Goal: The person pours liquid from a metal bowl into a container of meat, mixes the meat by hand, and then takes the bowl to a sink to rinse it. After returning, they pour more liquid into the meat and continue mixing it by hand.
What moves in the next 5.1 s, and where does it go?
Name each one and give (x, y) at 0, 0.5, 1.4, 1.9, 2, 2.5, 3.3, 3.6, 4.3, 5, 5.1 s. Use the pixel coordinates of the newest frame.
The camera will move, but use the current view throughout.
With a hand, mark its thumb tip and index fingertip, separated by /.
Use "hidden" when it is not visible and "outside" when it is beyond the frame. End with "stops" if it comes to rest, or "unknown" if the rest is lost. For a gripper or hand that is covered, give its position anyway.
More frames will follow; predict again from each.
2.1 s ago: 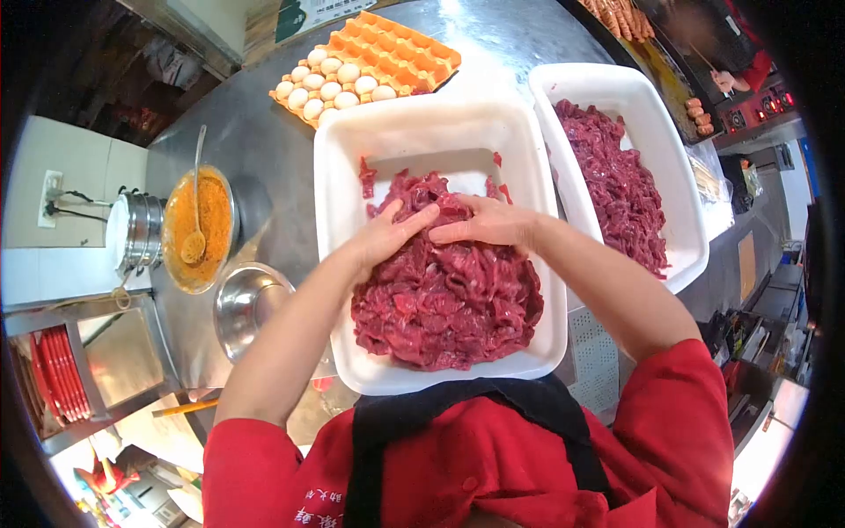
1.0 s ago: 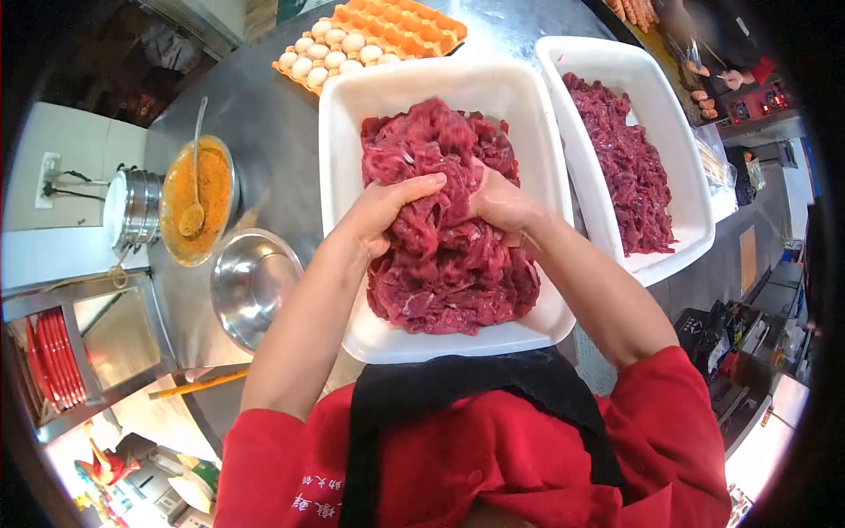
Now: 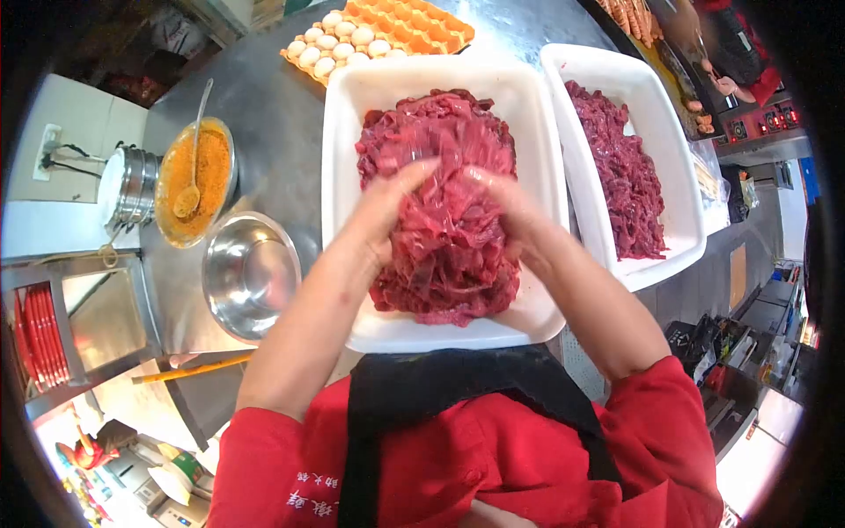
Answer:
pile of sliced raw red meat: (440, 211) (444, 205) (437, 184) (440, 210) (438, 210) (446, 213) (454, 200) stops
pile of sliced raw red meat: (621, 172) (621, 172) (621, 172) (621, 172) (621, 172) (621, 172) (612, 170) (661, 172) (618, 170) (633, 163) (615, 156)
left hand: (436, 160)/(445, 157) (422, 244)/(416, 189) (437, 243)/(431, 183) (424, 150)/(398, 146) (430, 148)/(436, 153) (415, 238)/(409, 180) (620, 186)/(598, 203) (667, 152)/(659, 151) (629, 184)/(586, 186) (654, 198)/(640, 172) (611, 170)/(603, 155)
right hand: (460, 167)/(442, 166) (486, 250)/(486, 194) (488, 217)/(479, 178) (438, 176)/(455, 138) (432, 183)/(426, 150) (453, 203)/(457, 165) (637, 190)/(627, 195) (673, 158)/(655, 150) (639, 207)/(632, 176) (645, 176)/(632, 150) (624, 228)/(609, 200)

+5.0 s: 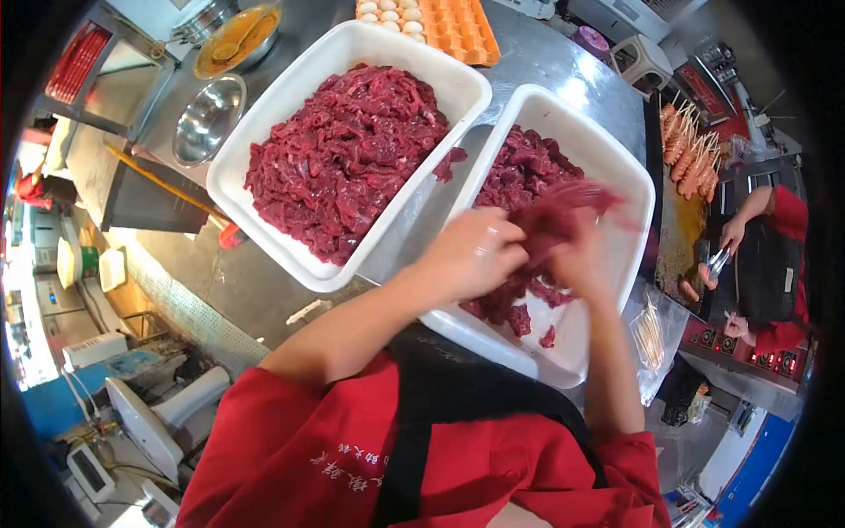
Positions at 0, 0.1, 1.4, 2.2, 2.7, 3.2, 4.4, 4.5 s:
pile of sliced raw red meat: (531, 218) (530, 213) (542, 242) (602, 247) (536, 246) (606, 247) (535, 233) (539, 233)
left hand: (520, 255)/(526, 223) (486, 196)/(492, 182) (435, 257)/(439, 254) (639, 219)/(634, 192) (530, 257)/(508, 242) (612, 267)/(620, 217) (524, 259)/(496, 245) (533, 247)/(512, 243)
right hand: (549, 250)/(553, 218) (494, 287)/(496, 250) (577, 239)/(578, 225) (621, 249)/(640, 209) (544, 288)/(548, 276) (624, 259)/(638, 224) (524, 293)/(535, 273) (521, 263)/(524, 244)

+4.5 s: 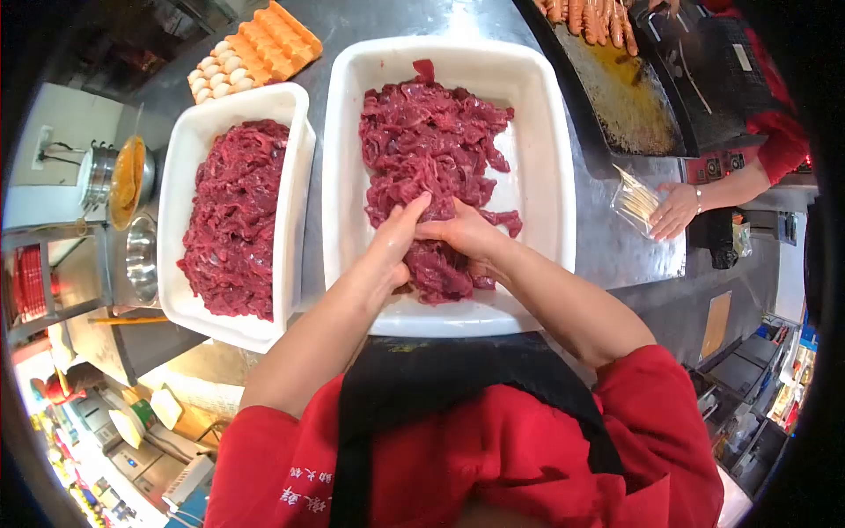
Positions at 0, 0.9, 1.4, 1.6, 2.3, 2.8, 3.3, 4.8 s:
pile of sliced raw red meat: (433, 182) (435, 187) (410, 166) (415, 202) (469, 188) (417, 182) (442, 210) (435, 191)
stainless steel bowl: (141, 259) (141, 259) (141, 259) (141, 259) (131, 279) (120, 200) (379, 104) (144, 240)
left hand: (429, 202)/(420, 205) (414, 120)/(416, 124) (424, 273)/(413, 230) (264, 238)/(254, 222) (130, 309)/(126, 309) (90, 269)/(80, 255) (284, 172)/(285, 173) (105, 258)/(97, 265)
right hand: (420, 228)/(425, 202) (420, 162)/(414, 134) (462, 263)/(430, 211) (434, 193)/(397, 157) (463, 144)/(452, 118) (421, 281)/(396, 251) (426, 165)/(405, 149) (453, 162)/(424, 128)

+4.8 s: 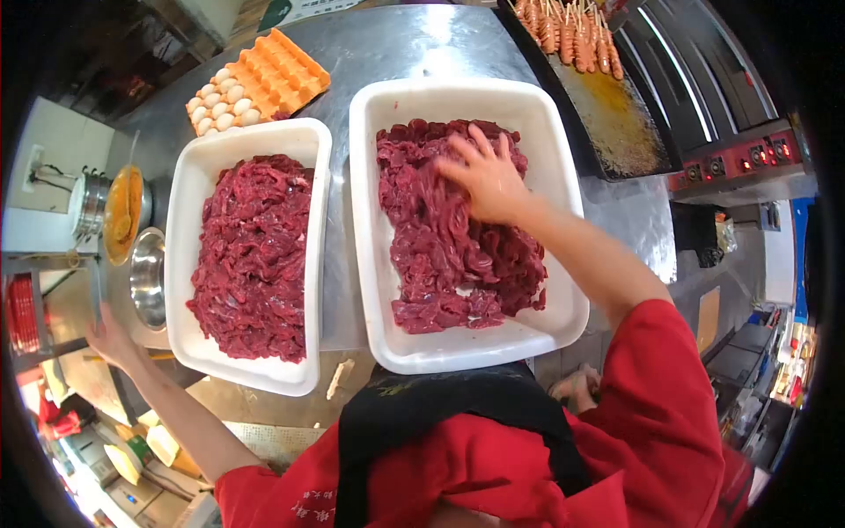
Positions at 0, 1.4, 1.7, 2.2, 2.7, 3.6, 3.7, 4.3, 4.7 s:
pile of sliced raw red meat: (456, 227) (464, 255) (461, 240) (504, 208) (452, 220) (450, 228) (455, 226) (457, 218) (468, 219)
left hand: (108, 298)/(99, 304) (454, 255)/(432, 234) (461, 210)/(448, 216) (510, 211)/(489, 168) (474, 231)/(455, 225) (436, 176)/(416, 183) (458, 167)/(446, 162) (448, 262)/(427, 241) (448, 188)/(457, 177)
right hand: (470, 199)/(444, 167) (511, 254)/(505, 217) (467, 243)/(469, 222) (528, 185)/(523, 166) (463, 265)/(462, 240) (454, 214)/(459, 172) (464, 206)/(455, 167) (495, 257)/(503, 213) (477, 208)/(465, 164)

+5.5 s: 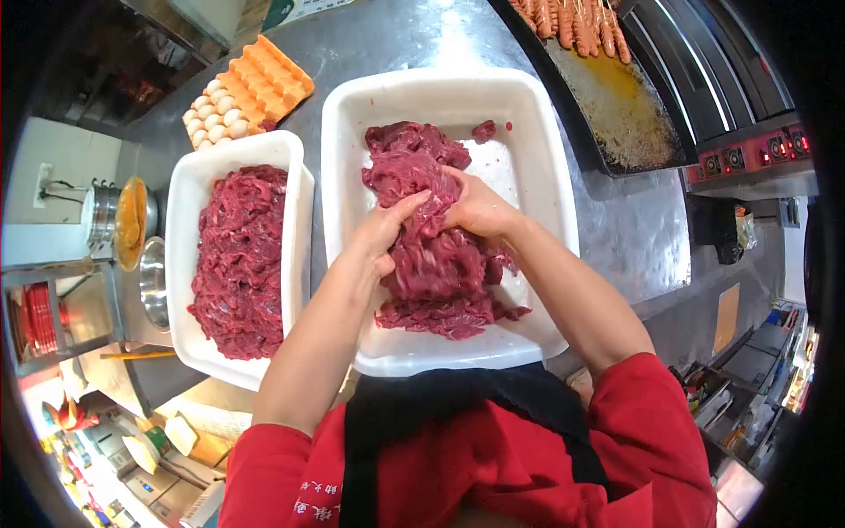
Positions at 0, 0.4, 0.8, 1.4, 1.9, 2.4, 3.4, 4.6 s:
pile of sliced raw red meat: (433, 231) (439, 164) (439, 229) (451, 262) (444, 235) (450, 263) (437, 249) (443, 221)
left hand: (429, 191)/(422, 184) (421, 199)/(410, 142) (415, 136)/(407, 123) (451, 256)/(442, 199) (421, 253)/(411, 241) (448, 254)/(426, 216) (450, 241)/(444, 230) (430, 208)/(445, 178)
right hand: (432, 218)/(427, 167) (464, 76)/(445, 48) (443, 141)/(442, 126) (456, 224)/(446, 192) (499, 255)/(492, 239) (471, 283)/(466, 212) (430, 284)/(430, 232) (473, 218)/(467, 163)

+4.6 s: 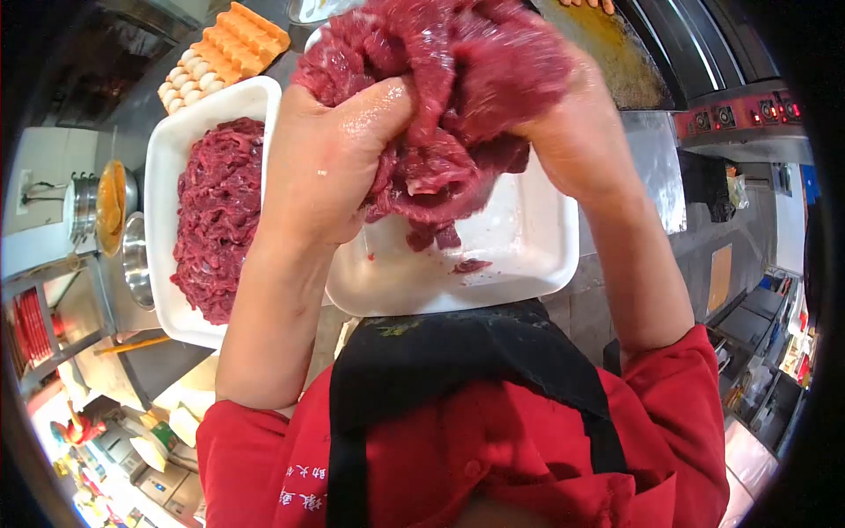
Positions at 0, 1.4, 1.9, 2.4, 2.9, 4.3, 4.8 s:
pile of sliced raw red meat: (433, 106) (308, 257) hidden hidden hidden hidden hidden
stainless steel bowl: (137, 260) (164, 270) (236, 458) (266, 527) outside (278, 521) (279, 519)
left hand: (418, 88)/(431, 64) (167, 318)/(169, 313) (256, 478)/(256, 475) outside outside outside/(284, 526) (283, 527)/(285, 525)
right hand: (464, 105)/(454, 52) (211, 173)/(221, 148) (151, 407)/(149, 405) (193, 471)/(196, 472) outside outside outside

